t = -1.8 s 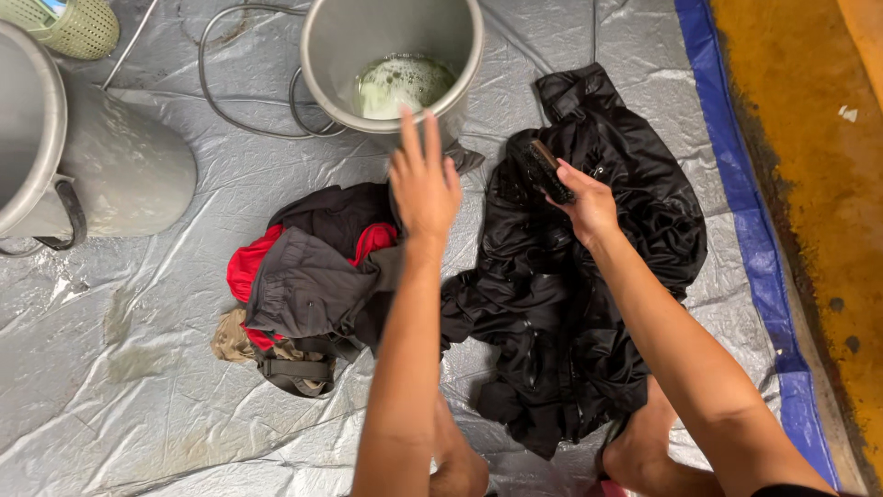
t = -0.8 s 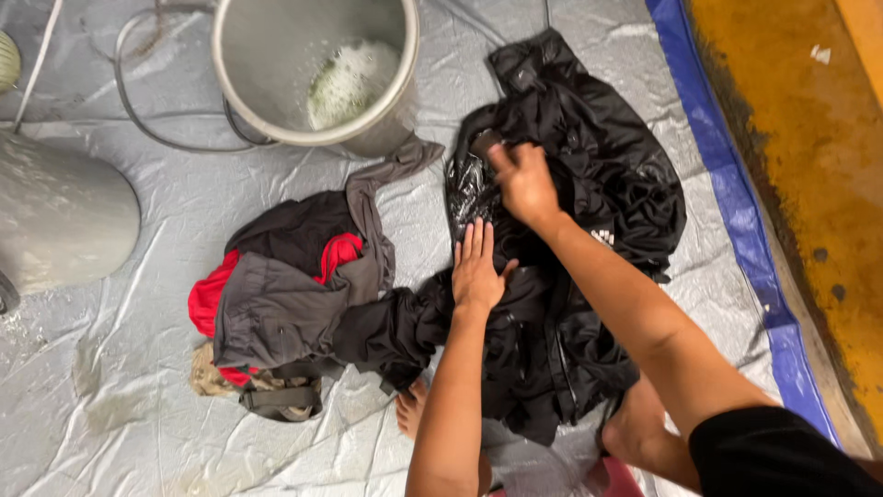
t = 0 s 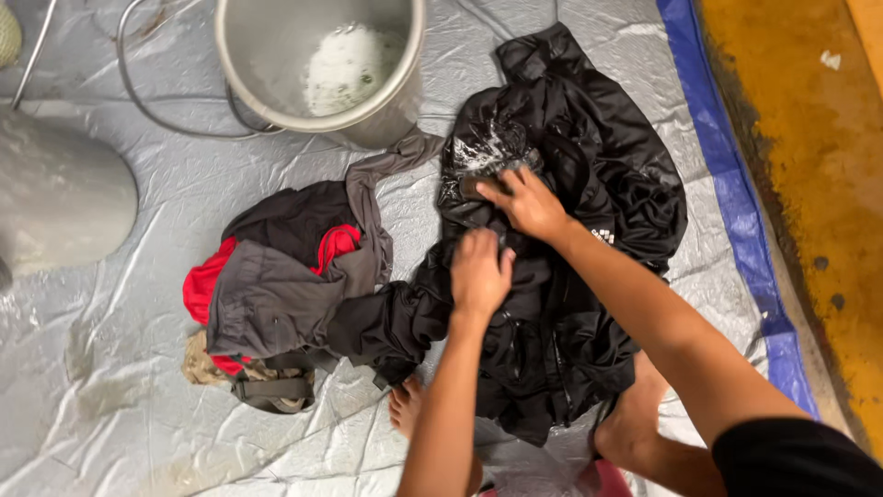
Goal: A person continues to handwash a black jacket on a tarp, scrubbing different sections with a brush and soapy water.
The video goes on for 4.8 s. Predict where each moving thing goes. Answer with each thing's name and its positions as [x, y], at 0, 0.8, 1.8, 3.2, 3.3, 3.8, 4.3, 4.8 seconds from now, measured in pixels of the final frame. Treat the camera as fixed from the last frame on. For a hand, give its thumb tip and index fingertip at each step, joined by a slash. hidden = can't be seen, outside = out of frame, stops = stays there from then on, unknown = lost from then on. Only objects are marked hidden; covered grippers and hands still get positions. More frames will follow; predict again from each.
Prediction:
black jacket: [559, 248] [560, 245] [562, 246] [554, 247] [556, 243] [553, 246] [550, 237] [520, 255]
brown scrub brush: [483, 186] [486, 232] [478, 211] [527, 166] [496, 230] [507, 162] [534, 175] [529, 229]
left hand: [516, 259]/[500, 237] [513, 272]/[499, 248] [513, 275]/[501, 244] [512, 272]/[499, 241] [514, 269]/[500, 241] [512, 235]/[496, 207] [543, 311]/[498, 264] [462, 310]/[443, 241]
right hand: [488, 210]/[471, 193] [487, 256]/[478, 242] [485, 231]/[473, 222] [526, 190]/[505, 160] [521, 199]/[497, 176] [505, 193]/[499, 158] [531, 199]/[530, 164] [533, 262]/[526, 228]

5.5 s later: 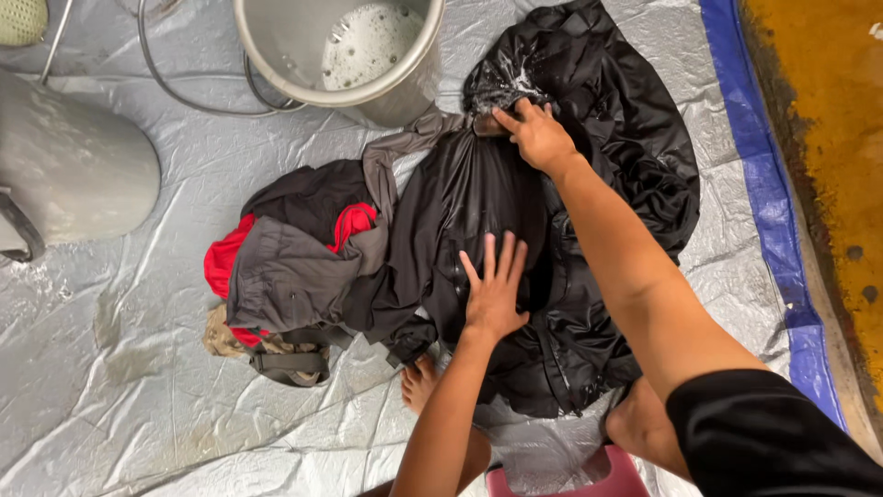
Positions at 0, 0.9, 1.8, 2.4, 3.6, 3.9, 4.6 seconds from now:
brown scrub brush: [493, 124] [508, 231] [528, 166] [507, 118] [484, 178] [482, 192] [508, 151]
left hand: [525, 324]/[525, 251] [517, 329]/[512, 269] [531, 319]/[528, 286] [474, 257]/[451, 225] [443, 281]/[431, 207] stops
right hand: [502, 141]/[484, 111] [518, 251]/[502, 243] [515, 188]/[504, 167] [501, 149]/[484, 117] [456, 210]/[460, 189] [477, 207]/[476, 198] [493, 168]/[511, 153]

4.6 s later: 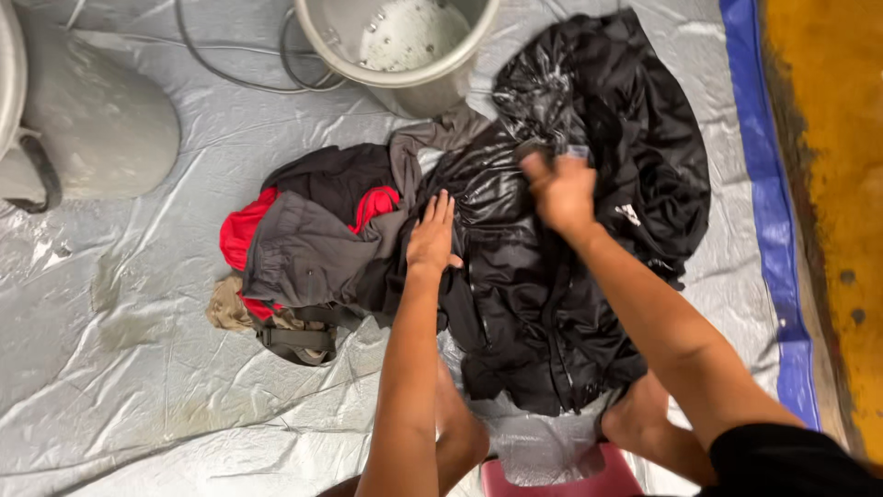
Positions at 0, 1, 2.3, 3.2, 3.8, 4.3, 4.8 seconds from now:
brown scrub brush: [535, 156] [532, 261] [532, 287] [570, 281] [622, 267] stops
left hand: [461, 275]/[455, 204] [487, 257]/[482, 207] [488, 328]/[466, 276] [493, 330]/[479, 306] [513, 332]/[507, 334] [505, 326]/[504, 313] [460, 314]/[437, 288]
right hand: [521, 170]/[539, 158] [548, 285]/[542, 279] [538, 315]/[547, 293] [554, 303]/[583, 303] [531, 303]/[535, 287] [572, 327]/[573, 293] [570, 305]/[565, 278]

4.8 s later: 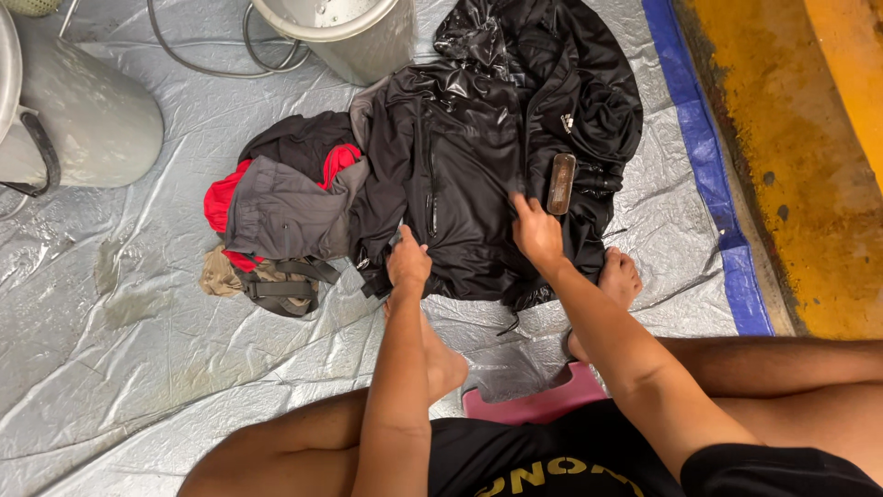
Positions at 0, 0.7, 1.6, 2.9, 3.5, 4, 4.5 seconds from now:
black jacket: [499, 155] [499, 157] [497, 139] [502, 147] [499, 130] stops
brown scrub brush: [560, 184] [561, 169] [490, 104] [506, 160] [501, 82] [496, 83] [469, 161]
left hand: [425, 248]/[402, 230] [407, 271]/[399, 257] [434, 215]/[424, 149] [493, 267]/[497, 265] [485, 249]/[462, 195] [479, 255]/[464, 198] [477, 254]/[464, 203]
right hand: [520, 224]/[512, 199] [536, 202]/[550, 186] [491, 124]/[482, 84] [500, 179]/[498, 143] [496, 97]/[480, 71] [493, 104]/[485, 76] [472, 171]/[454, 162]

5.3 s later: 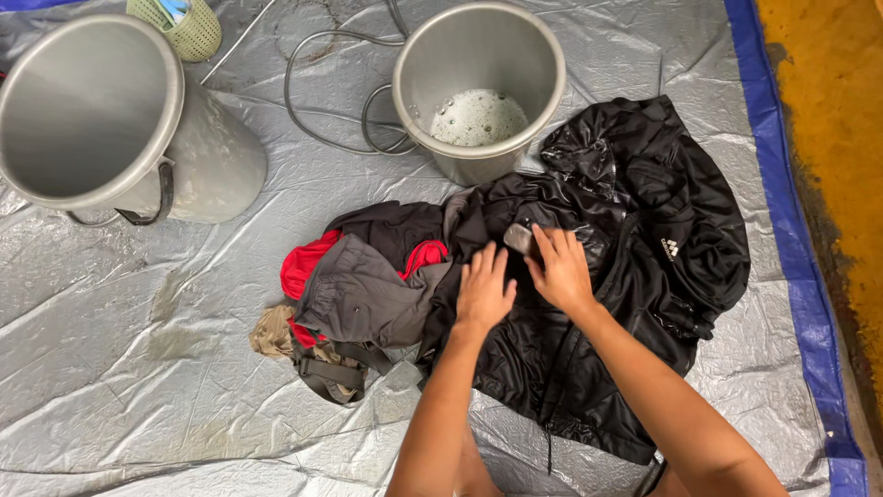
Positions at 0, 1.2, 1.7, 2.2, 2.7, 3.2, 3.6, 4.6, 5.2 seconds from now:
brown scrub brush: [520, 239] [527, 218] [521, 208] [509, 177] [537, 163] [585, 240] [617, 273] [566, 295] [569, 244]
gray bucket of soapy water: [479, 88] [505, 123] [506, 149] [518, 159] [516, 131] stops
left hand: [516, 292]/[506, 257] [514, 225]/[512, 207] [516, 251]/[517, 236] [523, 259]/[522, 246] [520, 231]/[518, 211] [544, 235]/[536, 191] [596, 358]/[592, 327] [574, 391]/[583, 381] [570, 406]/[551, 339]
right hand: [528, 265]/[533, 232] [519, 247]/[539, 218] [515, 232]/[535, 208] [506, 184]/[501, 167] [537, 177]/[544, 152] [577, 255]/[583, 231] [606, 293]/[617, 267] [580, 275]/[581, 266] [561, 267]/[553, 255]

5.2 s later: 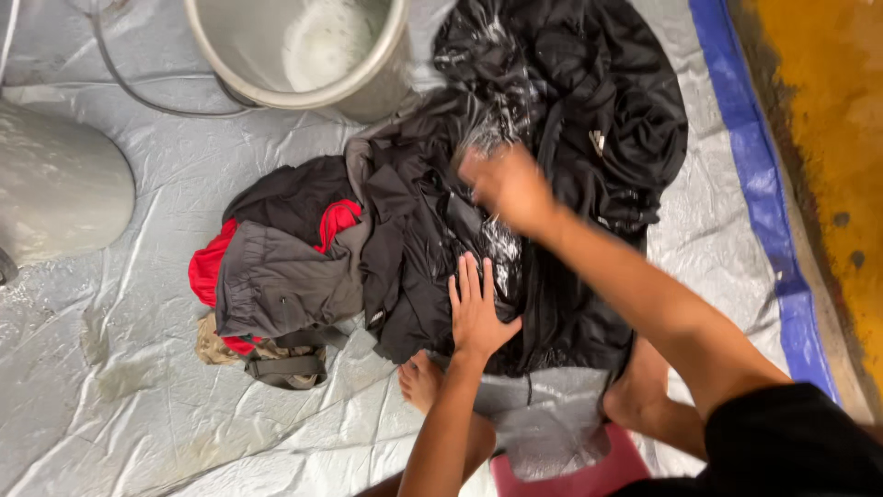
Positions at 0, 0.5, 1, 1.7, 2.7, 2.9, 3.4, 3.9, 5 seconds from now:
black jacket: [524, 193] [524, 191] [521, 190] [519, 186] [526, 177] [522, 174] [527, 174] [530, 169] [534, 170]
brown scrub brush: [473, 163] [448, 203] [416, 228] [461, 224] [522, 141] [499, 156] [563, 195] [509, 244] [526, 250]
left hand: [522, 325]/[488, 266] [521, 330]/[498, 268] [522, 325]/[500, 272] [524, 324]/[497, 265] [520, 253]/[494, 179] [511, 241]/[492, 166] [501, 287]/[474, 220] [523, 312]/[516, 254] [481, 325]/[493, 253]
right hand: [471, 192]/[460, 180] [444, 221]/[427, 208] [397, 257]/[404, 250] [463, 235]/[464, 227] [516, 164]/[503, 147] [503, 185]/[485, 159] [568, 218]/[548, 201] [517, 261]/[495, 253] [512, 315]/[491, 306]

